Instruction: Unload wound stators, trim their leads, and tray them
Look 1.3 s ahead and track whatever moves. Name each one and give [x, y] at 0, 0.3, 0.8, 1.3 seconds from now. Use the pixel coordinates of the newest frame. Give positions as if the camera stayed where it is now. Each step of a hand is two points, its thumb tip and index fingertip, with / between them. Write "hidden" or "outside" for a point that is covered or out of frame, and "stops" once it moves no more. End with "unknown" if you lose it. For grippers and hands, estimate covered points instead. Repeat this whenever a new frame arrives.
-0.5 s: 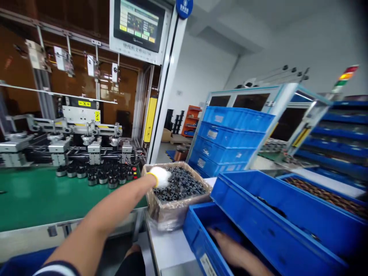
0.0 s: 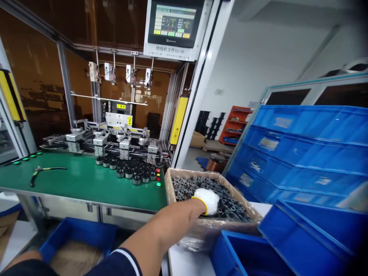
steel stator core: hidden [199, 207] [140, 232] [147, 248]
black plastic insulator cap: hidden hidden [182, 224] [153, 261]
left hand: [216, 209]/[220, 207] [210, 222]/[203, 200] [130, 221]/[154, 212] outside/[159, 230]

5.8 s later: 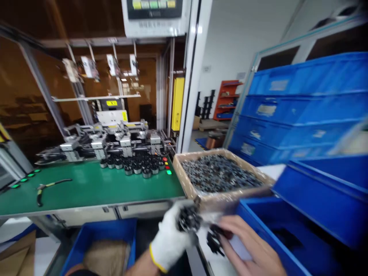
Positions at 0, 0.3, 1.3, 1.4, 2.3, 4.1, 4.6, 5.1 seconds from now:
steel stator core: [187, 219] [198, 235] [193, 238] [192, 237] [188, 235] hidden [209, 246] [209, 253]
black plastic insulator cap with pins: hidden [211, 243] [206, 245] [205, 244] [200, 243] hidden [210, 233] [209, 239]
left hand: [199, 241]/[192, 206] [193, 229]/[195, 210] [205, 267]/[198, 217] [204, 266]/[198, 217] [197, 256]/[193, 215] unknown

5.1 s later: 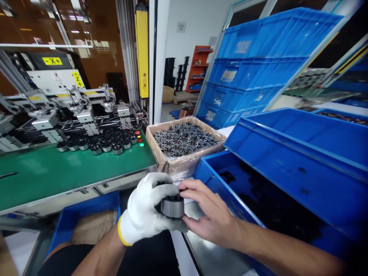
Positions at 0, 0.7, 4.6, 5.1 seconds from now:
left hand: [184, 229]/[178, 190] [180, 222]/[172, 179] unknown
right hand: [184, 206]/[180, 197] [186, 203]/[178, 191] [215, 181]/[216, 190] unknown

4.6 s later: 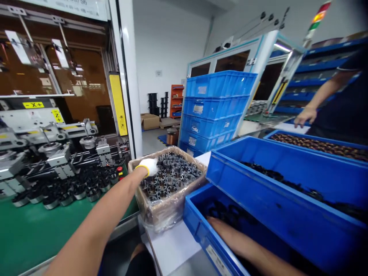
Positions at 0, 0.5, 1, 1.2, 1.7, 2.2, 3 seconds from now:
steel stator core: hidden hidden [134, 240] [109, 272] outside [126, 273] outside
black plastic insulator cap: hidden hidden hidden hidden [141, 267] [137, 267] outside

